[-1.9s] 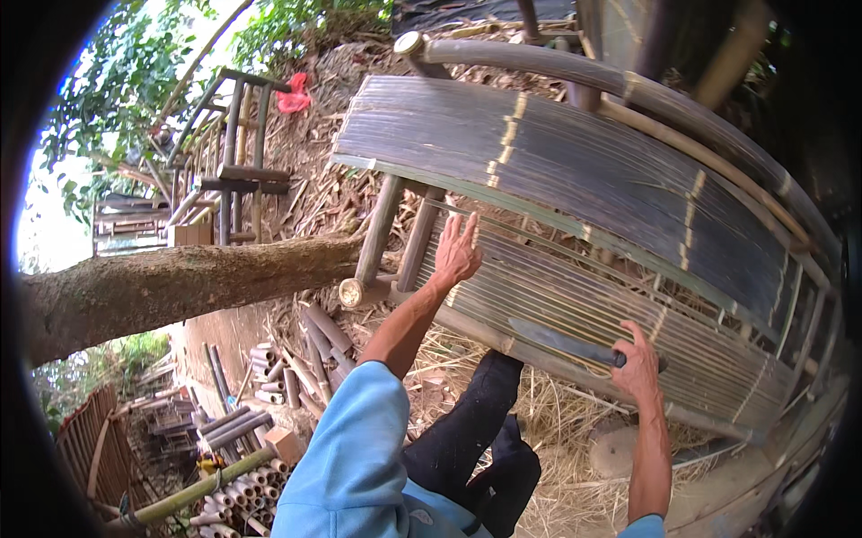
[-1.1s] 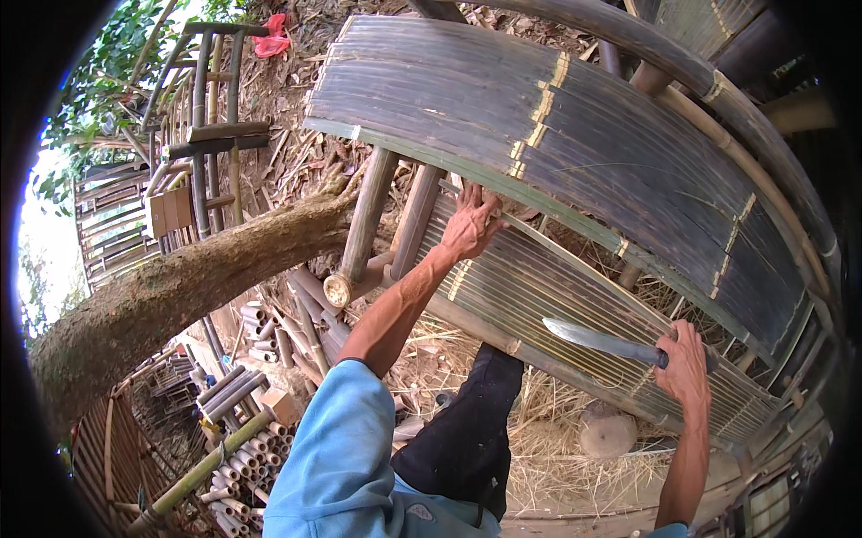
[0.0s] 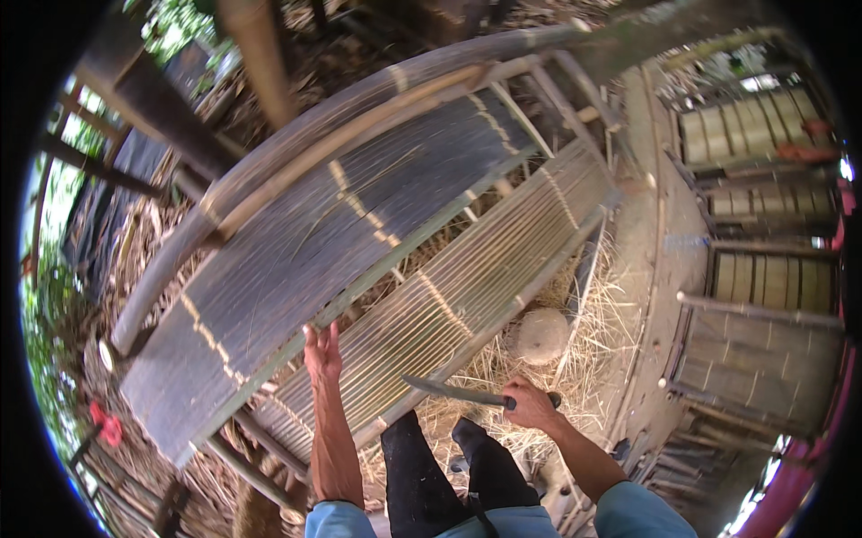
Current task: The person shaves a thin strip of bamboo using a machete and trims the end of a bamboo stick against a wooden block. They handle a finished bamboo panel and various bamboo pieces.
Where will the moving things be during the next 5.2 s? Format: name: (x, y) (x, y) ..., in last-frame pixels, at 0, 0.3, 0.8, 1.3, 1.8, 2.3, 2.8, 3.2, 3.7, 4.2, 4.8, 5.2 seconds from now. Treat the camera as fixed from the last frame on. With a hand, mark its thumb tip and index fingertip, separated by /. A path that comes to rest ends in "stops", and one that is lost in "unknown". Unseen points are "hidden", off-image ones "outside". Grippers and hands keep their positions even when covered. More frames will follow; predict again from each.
machete: (474, 395) (493, 422) (532, 453) (583, 467) (578, 472) (652, 479) (700, 464) (672, 459) (564, 413) (568, 384) (538, 390) (538, 409)
long thin green bamboo strip: (370, 276) (371, 271) (713, 469) hidden (760, 500) (764, 504) (744, 523) (740, 512) (685, 441) (635, 413) (638, 409) (642, 433)
right hand: (506, 408)/(504, 400) (516, 444)/(518, 431) (539, 480)/(543, 473) (567, 494)/(573, 486) (561, 503)/(572, 490) (636, 500)/(654, 481) (660, 516)/(670, 507) (632, 511)/(644, 500) (552, 435)/(555, 436) (563, 402)/(562, 405) (533, 410)/(535, 410) (523, 424)/(529, 422)

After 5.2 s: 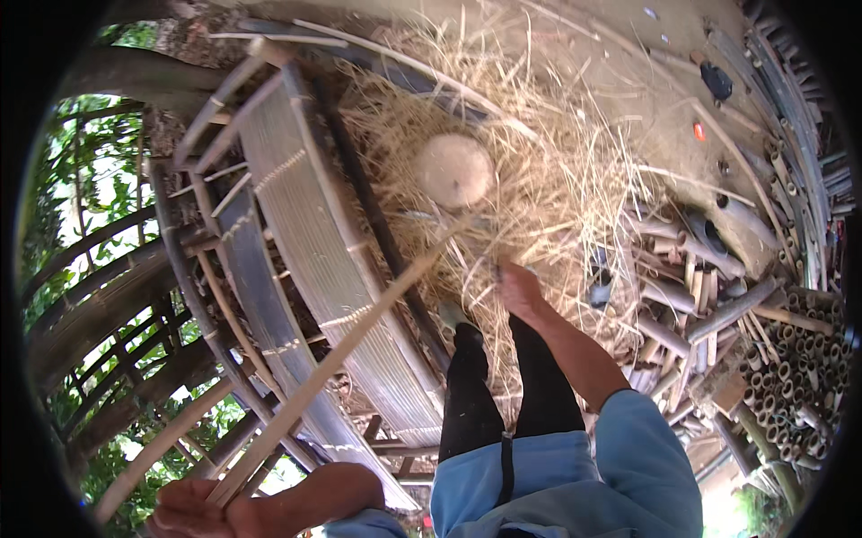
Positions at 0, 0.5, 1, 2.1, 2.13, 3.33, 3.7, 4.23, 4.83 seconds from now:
machete: (490, 253) (522, 232) (540, 70) (365, 458) (366, 420) outside (752, 35) (298, 479) hidden
long thin green bamboo strip: (323, 371) hidden (264, 326) (341, 452) (340, 445) (366, 317) (278, 372) (294, 516) (370, 410)
right hand: (493, 284)/(497, 275) (539, 294)/(560, 278) (577, 244)/(604, 246) (418, 510)/(471, 413) (426, 477)/(489, 385) (660, 61)/(674, 93) unknown

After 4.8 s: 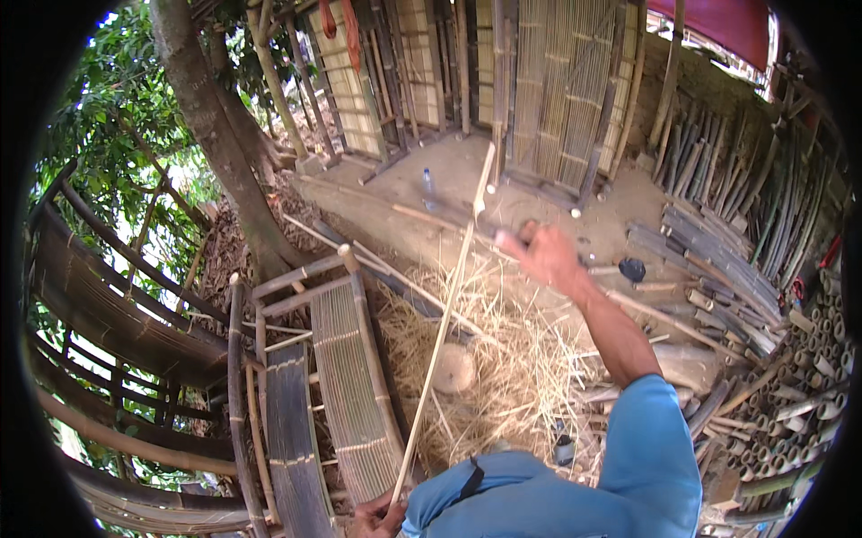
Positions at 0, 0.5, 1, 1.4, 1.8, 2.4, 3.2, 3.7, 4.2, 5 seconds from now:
machete: (482, 227) (542, 168) (415, 287) (404, 356) (480, 221) (513, 206) (479, 255) (497, 236) (423, 318) (475, 278)
long thin green bamboo strip: (436, 350) (432, 349) (383, 331) (403, 342) (436, 343) (442, 344) (425, 354) (433, 361) (404, 360) (406, 352)
left hand: (402, 501)/(411, 494) (378, 512)/(382, 503) (377, 373)/(391, 369) (398, 376)/(415, 383) (411, 454)/(419, 451) (384, 512)/(390, 505) (374, 500)/(367, 489) (372, 511)/(371, 506) (398, 409)/(400, 398) (395, 406)/(412, 406)
right hand: (501, 241)/(516, 246) (551, 188)/(562, 220) (439, 317)/(459, 323) (431, 372)/(463, 354) (499, 245)/(522, 259) (513, 228)/(531, 237) (479, 280)/(500, 279) (509, 244)/(529, 251) (452, 330)/(473, 334) (483, 311)/(498, 314)

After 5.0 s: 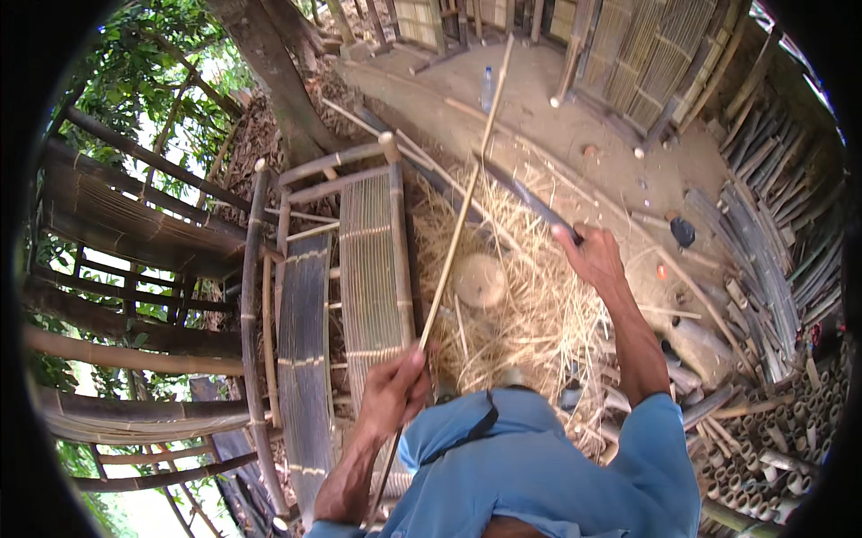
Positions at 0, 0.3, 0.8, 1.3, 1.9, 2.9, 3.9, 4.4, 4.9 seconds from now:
machete: (535, 203) (460, 266) (551, 121) (621, 157) (462, 195) (449, 290) (575, 134) (473, 274) (495, 216)
long thin green bamboo strip: (442, 282) (465, 256) (472, 267) (490, 255) (389, 295) (449, 258) (489, 246) (454, 248) (461, 244)
left hand: (420, 349)/(438, 347) (418, 372)/(431, 363) (381, 417)/(395, 414) (359, 431)/(364, 420) (404, 278)/(412, 259) (433, 327)/(443, 324) (401, 440)/(399, 431) (435, 353)/(435, 340) (436, 370)/(439, 358)
right hand: (537, 246)/(551, 251) (488, 285)/(514, 269) (564, 163)/(573, 191) (611, 137)/(610, 161) (447, 222)/(429, 247) (470, 311)/(496, 301) (590, 157)/(597, 182) (486, 286)/(508, 275) (508, 249)/(528, 252)

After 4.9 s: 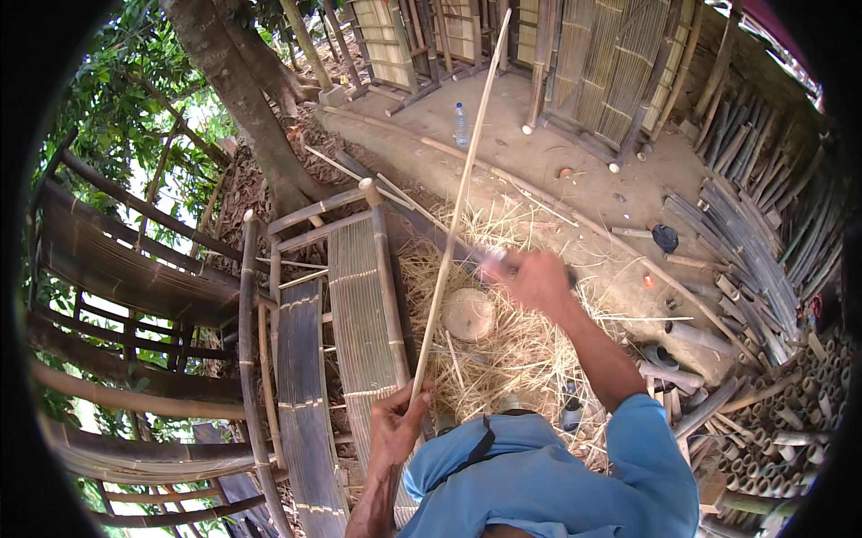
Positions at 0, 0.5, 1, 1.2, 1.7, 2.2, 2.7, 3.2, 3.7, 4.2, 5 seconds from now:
machete: (471, 252) (508, 205) (457, 303) (432, 350) (453, 265) (552, 133) (448, 334) (449, 331) (588, 194) (529, 255) (460, 346)
long thin green bamboo strip: (442, 280) (443, 278) (433, 276) (431, 281) (438, 268) (486, 285) (429, 315) (437, 304) (504, 319) (389, 336) (394, 311)
left hand: (425, 399)/(429, 387) (405, 453)/(409, 444) (428, 386)/(421, 365) (428, 375)/(423, 357) (421, 428)/(413, 405) (416, 481)/(414, 470) (428, 385)/(427, 363) (422, 416)/(424, 398) (411, 496)/(413, 481) (233, 451)/(211, 445) (277, 305)/(323, 284)
right hand: (484, 282)/(507, 282) (524, 223)/(540, 237) (509, 262)/(514, 281) (456, 343)/(479, 322) (483, 273)/(512, 266) (558, 160)/(576, 179) (459, 348)/(486, 334) (471, 323)/(494, 309) (574, 165)/(582, 185) (509, 252)/(506, 264) (468, 371)/(474, 361)

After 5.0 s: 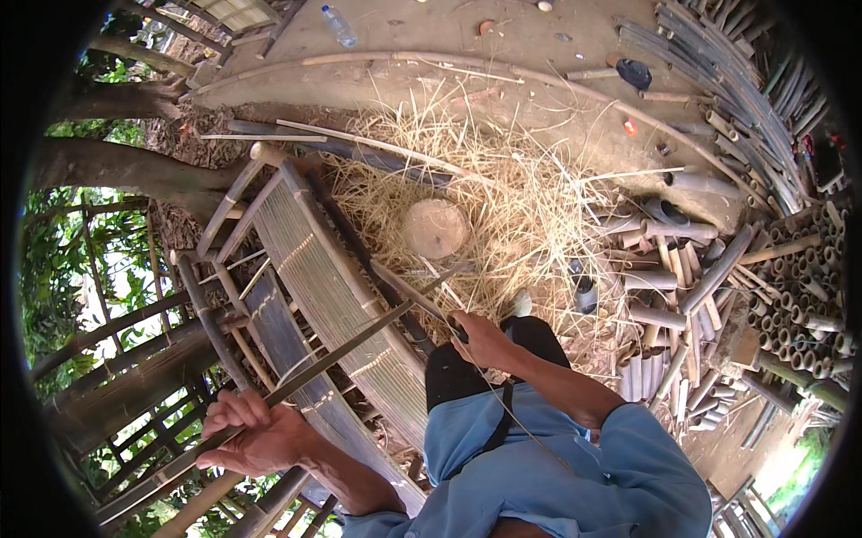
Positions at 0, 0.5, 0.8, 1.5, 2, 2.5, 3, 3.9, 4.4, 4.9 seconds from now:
machete: (428, 305) (423, 274) (422, 281) (431, 291) (404, 298) (409, 288) (444, 253) (391, 335) (407, 317) (447, 270)
long thin green bamboo strip: (310, 371) (327, 320) (342, 315) (340, 346) (367, 350) (373, 345) (376, 320) (381, 347) (377, 343) (384, 335)
left hand: (201, 469)/(215, 416) (219, 393)/(246, 369) (250, 377)/(269, 368) (288, 404)/(305, 388) (317, 424)/(334, 408) (319, 427)/(332, 407) (295, 408)/(317, 400) (338, 432)/(352, 410) (328, 422)/(343, 405) (325, 421)/(340, 410)
right hand: (449, 333)/(452, 316) (450, 305)/(443, 281) (437, 307)/(436, 288) (438, 309)/(445, 302) (422, 319)/(427, 314) (439, 309)/(436, 300) (457, 273)/(459, 268) (421, 341)/(426, 339) (428, 330)/(431, 326) (458, 282)/(460, 277)

